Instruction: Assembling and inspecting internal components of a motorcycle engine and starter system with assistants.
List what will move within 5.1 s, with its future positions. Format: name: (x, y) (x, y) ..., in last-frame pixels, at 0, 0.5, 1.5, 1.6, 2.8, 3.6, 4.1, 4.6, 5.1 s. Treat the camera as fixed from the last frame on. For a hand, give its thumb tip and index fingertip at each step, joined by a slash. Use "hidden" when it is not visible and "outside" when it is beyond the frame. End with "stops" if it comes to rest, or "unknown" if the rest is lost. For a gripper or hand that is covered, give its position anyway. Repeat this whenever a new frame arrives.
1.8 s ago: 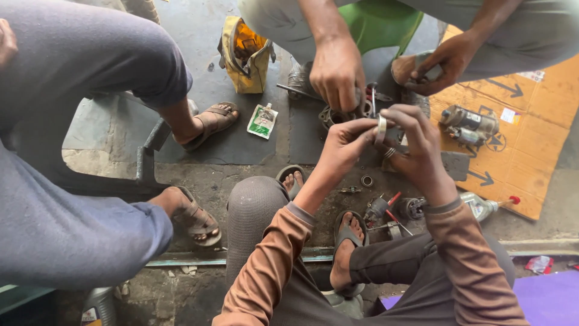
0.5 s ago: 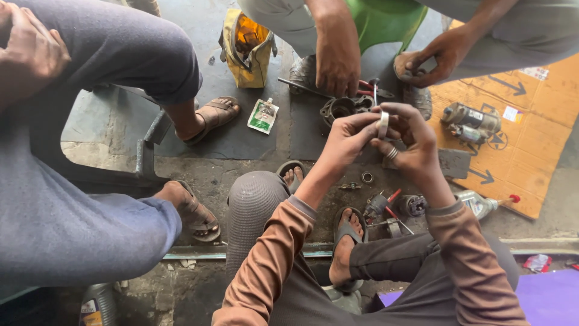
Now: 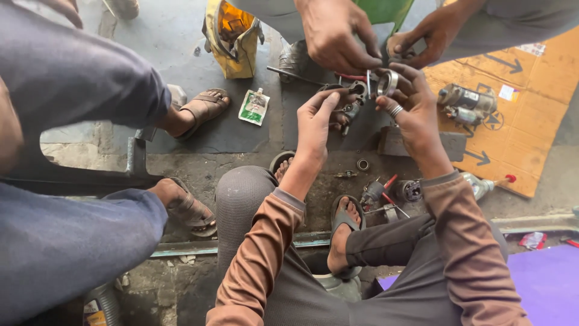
silver metal bearing ring: (387, 83) (380, 84) (426, 73) stops
left hand: (336, 94)/(346, 90) (343, 99)/(351, 103) (352, 105)/(355, 102) (353, 107)/(356, 105) (369, 197)/(364, 200) stops
right hand: (377, 100)/(392, 66) (380, 96)/(392, 68) (392, 153)/(393, 134) (382, 167)/(382, 148) (336, 233)/(336, 217) (333, 235)/(335, 223) (334, 234)/(336, 222) (336, 233)/(337, 223) (338, 230)/(338, 221)

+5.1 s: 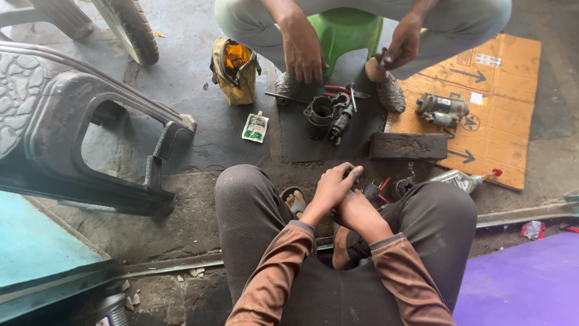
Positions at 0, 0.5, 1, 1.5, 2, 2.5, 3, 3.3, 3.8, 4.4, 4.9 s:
left hand: (360, 169)/(356, 174) (354, 159)/(354, 165) (350, 157)/(355, 170) (355, 162)/(353, 174) (356, 163)/(355, 174) (356, 164)/(354, 175) (356, 165)/(354, 176) (357, 165)/(354, 176) (357, 166)/(354, 177) (356, 164)/(353, 175) (364, 168)/(351, 180)
right hand: (337, 210)/(336, 203) (332, 202)/(333, 192) (331, 201)/(329, 193) (332, 203)/(328, 197) (331, 203)/(328, 198) (329, 202)/(327, 194) (330, 203)/(327, 194) (330, 203)/(329, 198) (331, 204)/(329, 196) (331, 203)/(329, 193) (325, 208)/(329, 193)

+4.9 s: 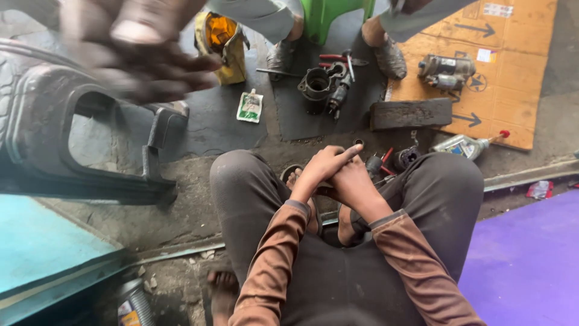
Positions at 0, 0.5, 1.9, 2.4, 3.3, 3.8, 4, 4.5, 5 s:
right hand: (320, 189)/(324, 173) (319, 181)/(326, 166) (326, 182)/(328, 166) (327, 182)/(328, 168) (330, 186)/(329, 169) (333, 187)/(332, 171) stops

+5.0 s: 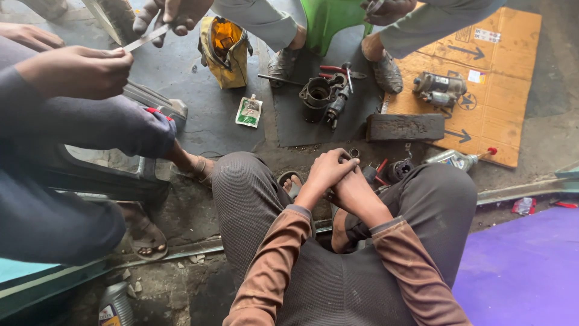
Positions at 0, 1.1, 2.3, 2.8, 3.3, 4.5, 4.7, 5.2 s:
left hand: (357, 160)/(348, 159) (357, 160)/(347, 160) (328, 141)/(321, 131) (328, 145)/(320, 135) (324, 162)/(331, 148) (331, 189)/(333, 177) stops
right hand: (331, 195)/(328, 174) (329, 194)/(327, 178) (360, 148)/(369, 145) (362, 145)/(371, 145) (329, 178)/(329, 169) (338, 203)/(343, 193) (339, 203)/(343, 194) (335, 202)/(338, 192)

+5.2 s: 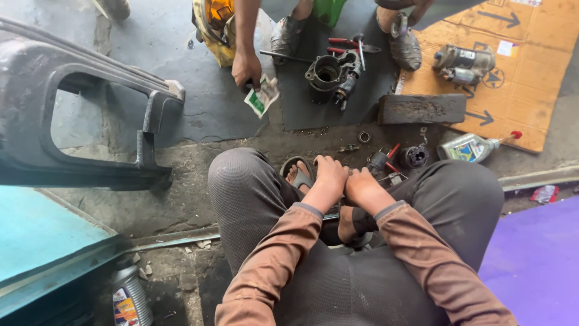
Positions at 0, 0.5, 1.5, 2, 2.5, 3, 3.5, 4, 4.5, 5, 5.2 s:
left hand: (341, 184)/(341, 171) (335, 188)/(334, 172) (334, 191)/(334, 175) (333, 194)/(334, 175) (334, 194)/(334, 174) (333, 192)/(334, 175) (334, 191)/(335, 177) (333, 184)/(334, 176) stops

